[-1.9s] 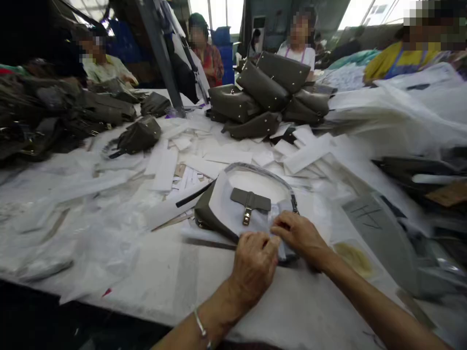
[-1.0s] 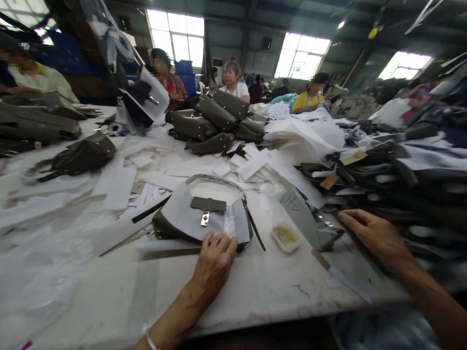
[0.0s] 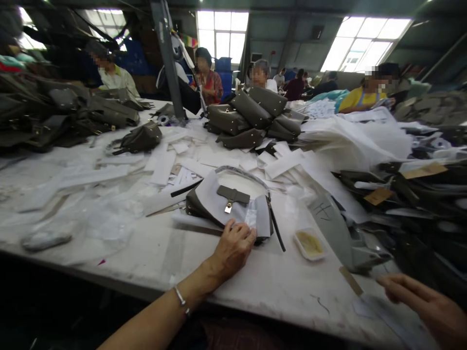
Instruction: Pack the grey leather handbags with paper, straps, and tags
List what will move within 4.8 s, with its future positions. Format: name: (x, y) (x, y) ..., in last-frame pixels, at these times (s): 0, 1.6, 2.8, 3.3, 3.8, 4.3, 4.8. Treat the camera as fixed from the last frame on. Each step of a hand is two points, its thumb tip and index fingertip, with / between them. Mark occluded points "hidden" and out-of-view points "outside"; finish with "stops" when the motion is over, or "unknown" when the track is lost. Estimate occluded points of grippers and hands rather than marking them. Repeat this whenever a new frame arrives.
coiled wrapped strap: hidden hidden hidden (186, 245) (180, 235) (182, 239) (190, 222)
coiled wrapped strap: hidden hidden (127, 219) (127, 219) (127, 219) (127, 224) (149, 212)
coiled wrapped strap: hidden hidden (99, 192) (99, 192) (99, 192) (99, 192) (135, 181)
left hand: (250, 240)/(257, 231) (259, 227)/(251, 234) (252, 241)/(255, 232) unknown

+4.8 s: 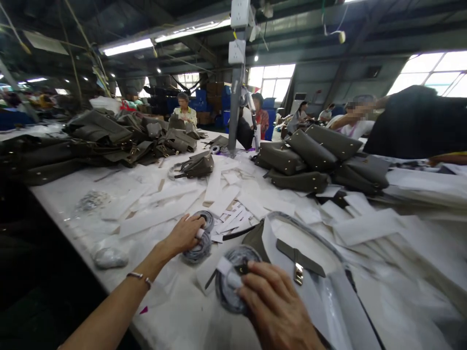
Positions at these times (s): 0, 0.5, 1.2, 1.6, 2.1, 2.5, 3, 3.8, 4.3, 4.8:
grey leather handbag with white wrap: (299, 277) (299, 277) (300, 275) (328, 303) (323, 306) (322, 313) (319, 303) (324, 309) (330, 310) (326, 305)
coiled wrapped strap: (237, 278) (303, 211) stops
coiled wrapped strap: (196, 247) (220, 211) (311, 247) stops
coiled wrapped strap: (203, 222) (230, 208) (299, 227) stops
left hand: (194, 238)/(205, 229) (226, 204)/(223, 190) (264, 248)/(267, 231) (287, 313)/(284, 269) (264, 291)/(270, 290) (273, 334)/(285, 297) (270, 301)/(278, 291) (271, 307)/(278, 291) (277, 307)/(283, 295) (280, 300)/(286, 292)
right hand: (249, 294)/(239, 287) (315, 273)/(307, 265) (329, 338)/(306, 293) outside/(340, 312) (286, 324)/(270, 291) (281, 330)/(270, 297) (297, 317)/(280, 292) (295, 325)/(280, 298) (305, 313)/(293, 296) (327, 328)/(311, 297)

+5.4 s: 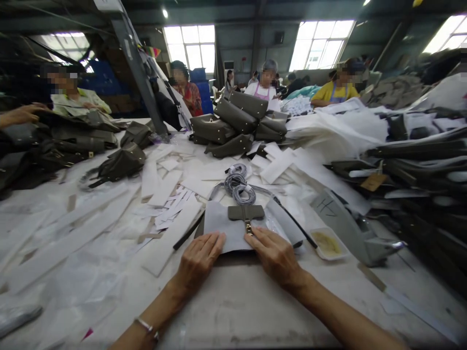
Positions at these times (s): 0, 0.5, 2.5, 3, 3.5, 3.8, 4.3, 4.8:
grey leather handbag with white wrap: (244, 228) (240, 236) (239, 236) (240, 238) (236, 240) (237, 238) (235, 236) (239, 239)
strip of clear tape: hidden hidden (254, 222) (216, 244) (189, 261) (206, 251) (215, 238) (209, 266)
left hand: (214, 248)/(224, 237) (201, 261)/(217, 249) (200, 265)/(217, 250) (201, 262)/(216, 250) (203, 264)/(213, 246) (201, 264)/(212, 249) (201, 266)/(213, 252) (202, 266)/(212, 254)
right hand: (257, 244)/(246, 237) (316, 217)/(311, 216) (276, 230)/(258, 235) unknown

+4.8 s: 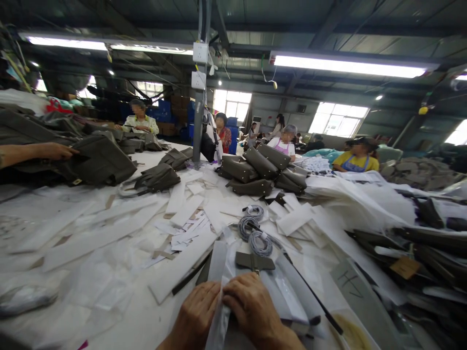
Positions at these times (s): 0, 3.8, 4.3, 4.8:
grey leather handbag with white wrap: (255, 284) (236, 257) (245, 264) (239, 264)
strip of clear tape: (220, 306) (180, 301) (186, 298) (185, 298)
left hand: (215, 302)/(225, 292) (191, 287)/(190, 270) (194, 286)/(196, 270) (196, 291)/(196, 271)

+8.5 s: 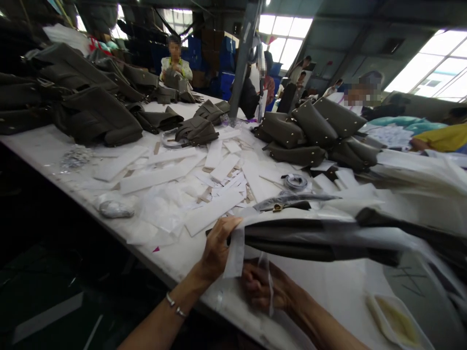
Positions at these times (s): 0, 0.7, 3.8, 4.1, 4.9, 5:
grey leather handbag with white wrap: (299, 233) (308, 203) (311, 264) (299, 253) (321, 269) (322, 273)
strip of clear tape: (236, 253) (287, 302) (253, 263) (250, 257) (269, 280) (273, 258)
left hand: (239, 236)/(241, 222) (261, 225)/(255, 206) (240, 265)/(251, 267) (242, 255)/(257, 249) (261, 263)/(281, 259) (260, 264)/(282, 261)
right hand: (244, 261)/(249, 276) (260, 305)/(258, 326) unknown

